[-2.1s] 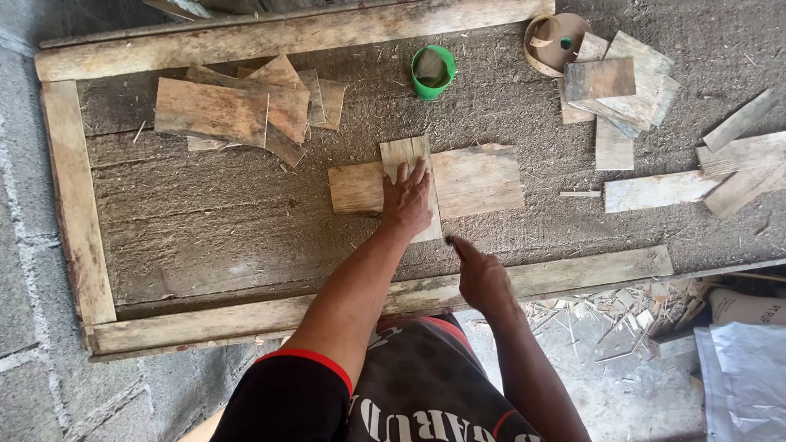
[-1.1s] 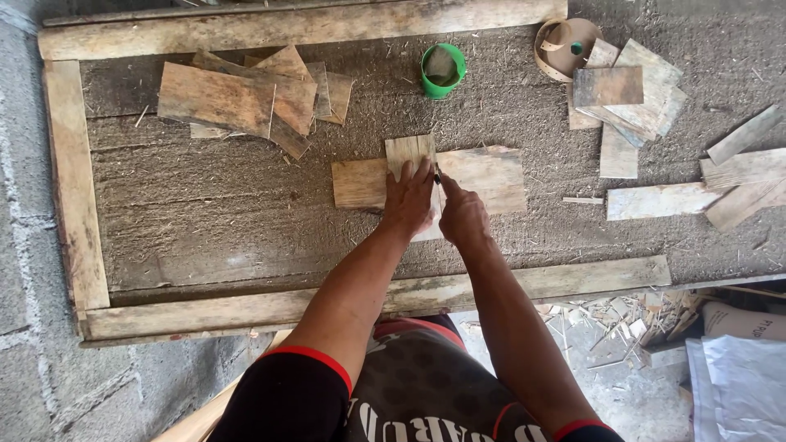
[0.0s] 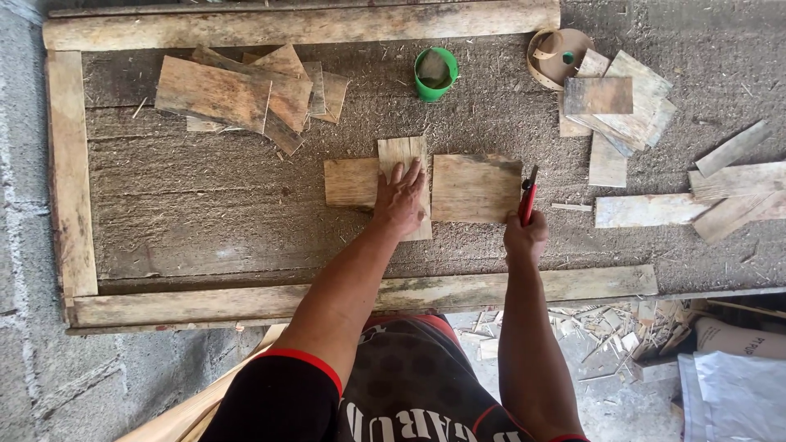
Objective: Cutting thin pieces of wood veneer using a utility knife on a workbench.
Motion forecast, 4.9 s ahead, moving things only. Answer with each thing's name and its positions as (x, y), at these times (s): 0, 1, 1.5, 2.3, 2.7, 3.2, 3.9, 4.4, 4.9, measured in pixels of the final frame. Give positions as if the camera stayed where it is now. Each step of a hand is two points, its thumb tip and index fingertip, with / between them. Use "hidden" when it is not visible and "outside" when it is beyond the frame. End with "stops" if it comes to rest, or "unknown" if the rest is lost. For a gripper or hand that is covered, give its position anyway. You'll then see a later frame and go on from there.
red utility knife: (528, 200) (448, 201) (420, 207) (646, 181) (438, 211) (411, 203) (455, 206) (482, 221) (482, 221)
tan veneer piece with dark stain: (355, 183) (355, 183) (355, 183) (355, 183) (355, 183) (352, 187) (373, 205) (381, 192) (383, 190)
wide tan veneer piece: (476, 189) (400, 188) (374, 192) (624, 104) (616, 102) stops
left hand: (424, 217)/(423, 166) (366, 204)/(354, 191) (341, 208)/(331, 198) (339, 205)/(337, 192) (340, 189)/(342, 157) (343, 186)/(344, 150) (348, 206)/(346, 203) (376, 219)/(373, 214) (374, 212)/(375, 208)
right hand: (513, 214)/(516, 214) (439, 212)/(443, 212) (420, 217)/(426, 217) (621, 170)/(630, 179) (424, 228)/(448, 216) (407, 229)/(439, 205) (466, 209)/(474, 207) (464, 211)/(488, 188) (450, 199)/(455, 199)

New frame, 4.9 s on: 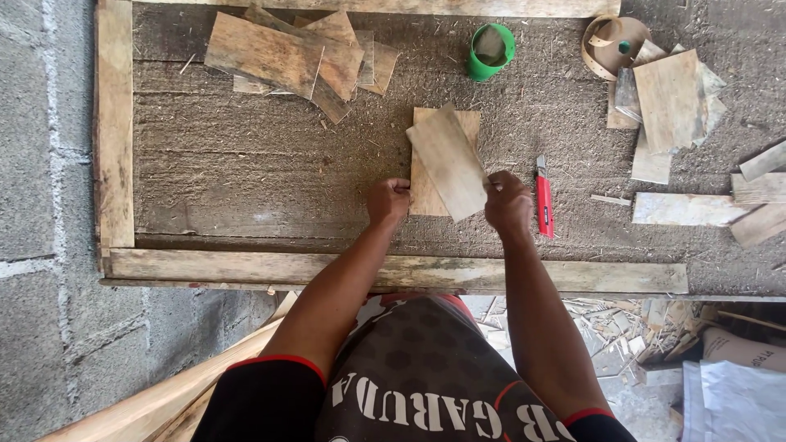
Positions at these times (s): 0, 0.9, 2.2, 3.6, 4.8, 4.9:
pale rectangular veneer piece: (450, 163) (438, 158) (507, 165) (533, 184) (439, 165) (440, 165)
left hand: (407, 191)/(408, 188) (405, 189)/(408, 184) (417, 182)/(398, 167) (409, 160)/(427, 139) (411, 184)/(418, 151) (412, 186)/(420, 155)
right hand: (487, 184)/(490, 186) (457, 192)/(458, 189) (508, 212)/(503, 208) (524, 229)/(523, 223) (463, 199)/(467, 195) (462, 199)/(468, 196)

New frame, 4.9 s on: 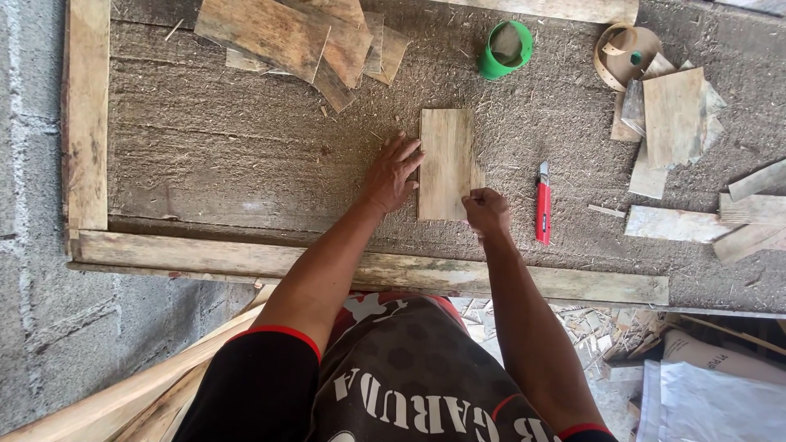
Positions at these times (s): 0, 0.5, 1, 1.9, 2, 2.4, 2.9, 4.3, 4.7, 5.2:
left hand: (414, 183)/(424, 152) (416, 182)/(424, 151) (417, 183)/(425, 154) (424, 190)/(423, 154) (425, 193)/(422, 153) (425, 192)/(421, 153) (425, 193)/(422, 152) (424, 192)/(422, 154) (424, 196)/(422, 153) (424, 181)/(414, 170)

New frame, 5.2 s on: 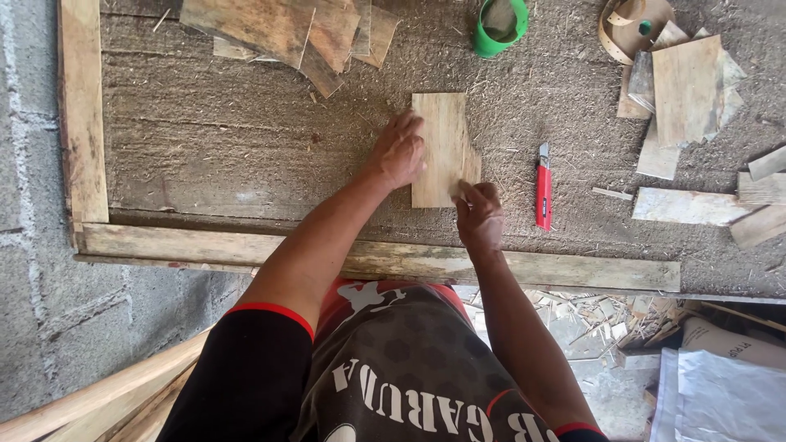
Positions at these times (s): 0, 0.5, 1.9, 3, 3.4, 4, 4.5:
red utility knife: (543, 189) (543, 189) (543, 189) (543, 189) (543, 189) (523, 170) (467, 131)
left hand: (419, 166)/(408, 155) (413, 132)/(430, 91) (410, 113)/(430, 85) (432, 130)/(436, 133) (429, 174)/(432, 131) (447, 191)/(450, 124) (441, 183)/(446, 125)
right hand: (459, 195)/(460, 184) (455, 198)/(459, 186) (449, 205)/(459, 183) (449, 205)/(458, 182) (490, 189)/(503, 176) (514, 186)/(523, 183) (478, 154)/(472, 129)

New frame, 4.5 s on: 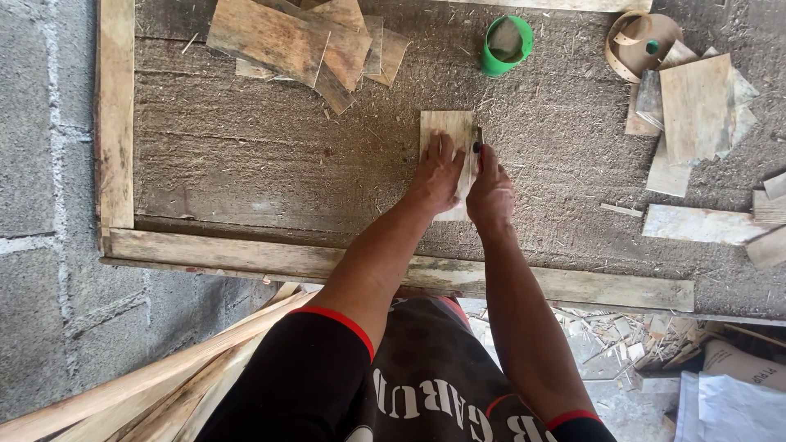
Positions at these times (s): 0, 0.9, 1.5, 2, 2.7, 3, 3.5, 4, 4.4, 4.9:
red utility knife: (479, 150) (473, 165) (471, 183) (472, 197) (470, 211) (470, 219) (469, 225) (469, 231) stops
left hand: (453, 199)/(459, 144) (454, 201)/(466, 135) (451, 198)/(463, 140) (444, 183)/(463, 140) (461, 194)/(461, 142) (462, 201)/(460, 141) (457, 205)/(460, 140) (447, 197)/(461, 140) stops
right hand: (490, 172)/(484, 148) (482, 196)/(480, 160) (481, 209)/(477, 180) (482, 227)/(479, 194) (479, 241)/(476, 209) (479, 248)/(474, 215) (477, 256)/(474, 222) (478, 265)/(476, 230) (479, 268)/(474, 230) (479, 273)/(475, 232)

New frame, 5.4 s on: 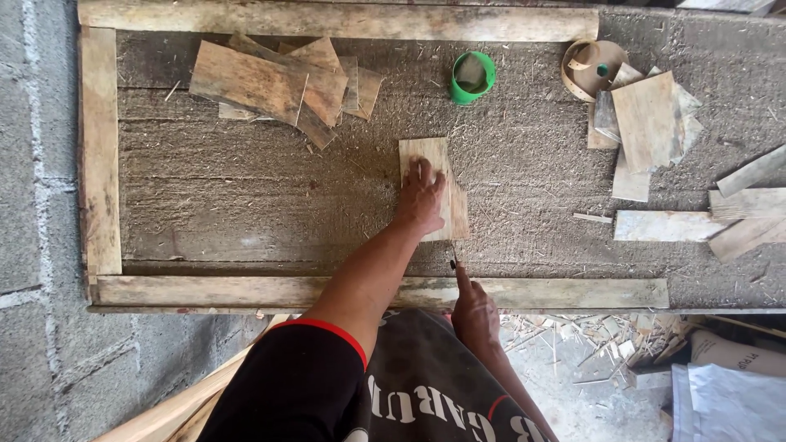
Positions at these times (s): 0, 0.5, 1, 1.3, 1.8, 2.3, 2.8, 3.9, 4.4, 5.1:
red utility knife: (457, 266) (460, 182) (453, 175) (453, 188) (455, 221) (461, 265) (524, 222) (518, 213) stops
pale rectangular veneer piece: (425, 189) (425, 189) (425, 189) (425, 189) (425, 189) (425, 189) (425, 189) (429, 180) (427, 180) (483, 208)
narrow tapered veneer strip: hidden hidden hidden hidden hidden (463, 216) (463, 216) (597, 282) (592, 330) hidden
left hand: (433, 222)/(439, 166) (440, 222)/(439, 167) (440, 223)/(439, 167) (439, 223)/(442, 164) (444, 203)/(444, 169) (439, 225)/(446, 171) (444, 227)/(438, 171) (424, 224)/(401, 204) (414, 218)/(401, 212) (438, 245)/(435, 244)
right hand: (470, 300)/(464, 263) (470, 199)/(461, 176) (463, 199)/(457, 170) (463, 216)/(456, 185) (468, 252)/(459, 217) (472, 297)/(464, 261) (519, 244)/(525, 215) (569, 288)/(570, 283) (588, 343)/(592, 354) (486, 243)/(485, 236)

